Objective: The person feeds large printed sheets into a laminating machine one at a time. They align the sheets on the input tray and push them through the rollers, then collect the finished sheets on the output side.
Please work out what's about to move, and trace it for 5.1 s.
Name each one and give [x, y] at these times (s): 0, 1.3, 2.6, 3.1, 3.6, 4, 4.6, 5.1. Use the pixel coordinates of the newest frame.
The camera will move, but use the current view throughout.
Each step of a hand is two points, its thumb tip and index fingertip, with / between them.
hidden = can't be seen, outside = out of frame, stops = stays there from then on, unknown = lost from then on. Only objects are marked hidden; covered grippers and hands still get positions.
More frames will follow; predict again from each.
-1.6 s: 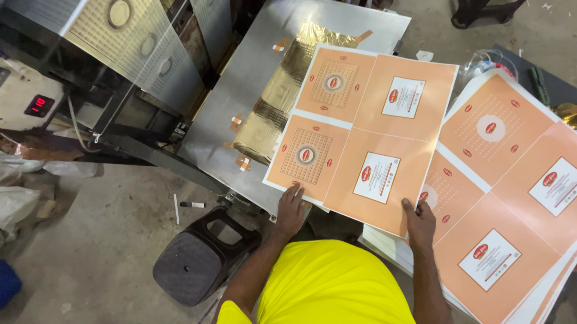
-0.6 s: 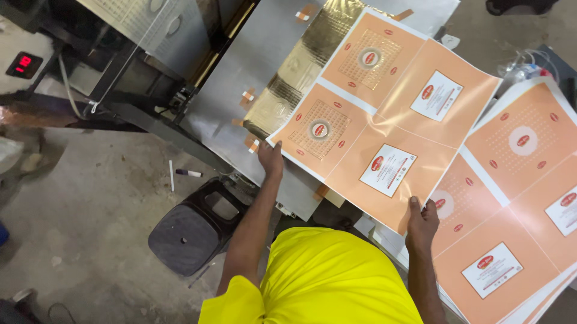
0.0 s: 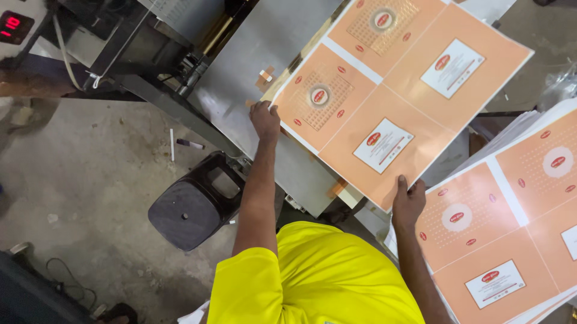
orange printed sheet with gold foil pattern: [382, 85] [359, 84] [357, 86] stops
left hand: [276, 102]/[271, 98] [277, 125]/[264, 105] [285, 134]/[259, 106] [284, 134]/[259, 106] [299, 145]/[296, 127] [303, 149]/[299, 132] [304, 151]/[300, 124] [306, 151]/[308, 119]
right hand: [402, 175]/[406, 178] [372, 182]/[379, 177] [365, 179]/[368, 174] [362, 174]/[367, 170] [373, 177]/[382, 170] [372, 183]/[385, 173] [453, 219]/[467, 216] [447, 226]/[454, 222]

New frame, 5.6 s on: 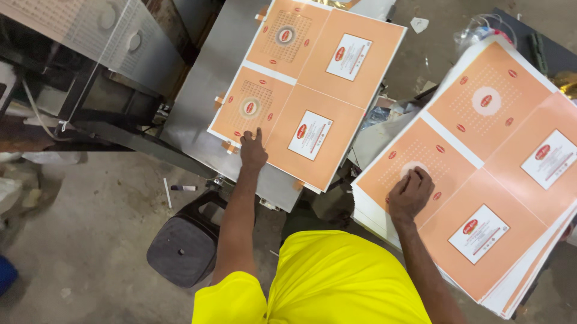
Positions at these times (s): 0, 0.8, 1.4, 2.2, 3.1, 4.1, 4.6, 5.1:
left hand: [266, 149]/[260, 123] [260, 117]/[253, 100] [263, 109]/[268, 88] [265, 109]/[268, 88] [265, 112]/[270, 88] [289, 192]/[283, 177] [289, 188]/[283, 173] [287, 187]/[283, 173]
right hand: [407, 177]/[410, 171] [399, 173]/[401, 167] [404, 173]/[406, 166] [406, 174]/[408, 167] [407, 174]/[410, 166] [415, 180]/[419, 175] stops

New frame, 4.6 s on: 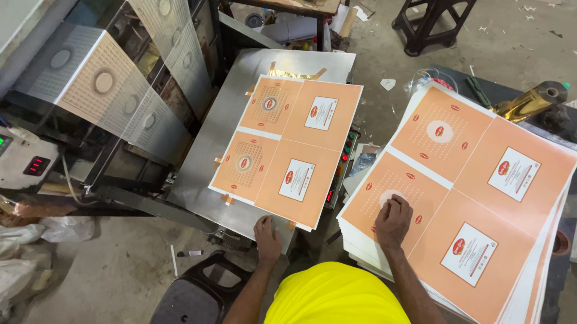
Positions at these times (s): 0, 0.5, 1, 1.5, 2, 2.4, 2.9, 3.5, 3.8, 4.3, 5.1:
left hand: [277, 227]/[271, 214] [276, 227]/[270, 213] [276, 227]/[270, 214] [276, 228]/[270, 214] [276, 229]/[271, 216] [276, 228]/[271, 216] [276, 228]/[270, 214] [274, 218]/[266, 206] [276, 205]/[268, 194] [276, 192]/[269, 182] [238, 190]/[218, 182]
right hand: [386, 204]/[389, 201] [386, 204]/[389, 201] [385, 205]/[389, 201] [385, 207]/[387, 203] [385, 207]/[388, 203] [385, 207]/[387, 203] [385, 207]/[387, 204] [388, 208]/[388, 204] [350, 196]/[351, 192] [278, 195]/[276, 181] [285, 197]/[280, 181]

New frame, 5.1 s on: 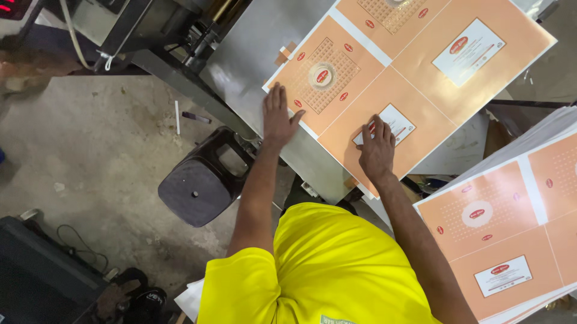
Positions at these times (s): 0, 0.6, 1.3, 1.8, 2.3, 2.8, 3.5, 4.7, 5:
left hand: [304, 111]/[280, 86] [300, 116]/[276, 89] [299, 118]/[273, 91] [306, 123]/[282, 97] [334, 148]/[322, 125] [384, 210]/[388, 178] [370, 195]/[379, 180] [337, 164]/[329, 145] [318, 132]/[300, 112]
right hand: [360, 148]/[366, 127] [348, 152]/[356, 130] [348, 153]/[357, 130] [349, 153]/[357, 133] [400, 193]/[407, 182] [459, 236]/[466, 236] [454, 231]/[462, 232] stops

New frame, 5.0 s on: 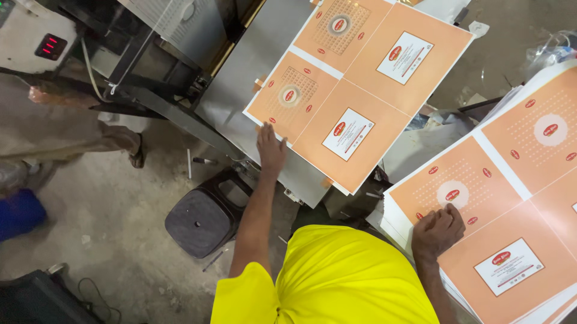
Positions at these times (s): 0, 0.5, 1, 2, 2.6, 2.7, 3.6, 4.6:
orange printed sheet with gold foil pattern: [344, 78] [343, 80] [363, 68] [389, 36] stops
left hand: [288, 135]/[269, 118] [280, 131]/[260, 115] [308, 128]/[291, 108] [388, 208]/[381, 180] [396, 212]/[400, 196] [400, 214]/[404, 201] [396, 201]/[395, 191] [393, 215]/[398, 204]
right hand: [433, 214]/[439, 211] [432, 214]/[438, 211] [431, 213]/[438, 209] [483, 268]/[486, 273] [463, 252]/[466, 258] [464, 253]/[467, 258] [462, 249]/[466, 253] [380, 207]/[372, 205]

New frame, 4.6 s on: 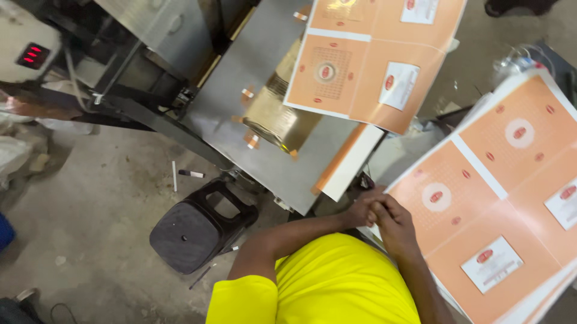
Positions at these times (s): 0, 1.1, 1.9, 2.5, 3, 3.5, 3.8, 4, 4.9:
orange printed sheet with white dot pattern: [507, 198] [517, 200] [426, 120] [345, 90] [334, 90] [332, 90] stops
left hand: [386, 214]/[390, 203] [400, 204]/[399, 195] [298, 115]/[297, 114] [252, 119]/[248, 117] [243, 124]/[238, 121] [251, 121]/[249, 114] [251, 127]/[247, 118] [250, 127]/[246, 119] [250, 123]/[245, 114]
right hand: [375, 204]/[367, 203] [491, 198]/[504, 194] [403, 45]/[421, 22] [303, 48]/[308, 29] [347, 76]/[351, 57] [430, 116]/[424, 116] [395, 123]/[396, 127] [382, 116]/[385, 120] [402, 96]/[394, 101]

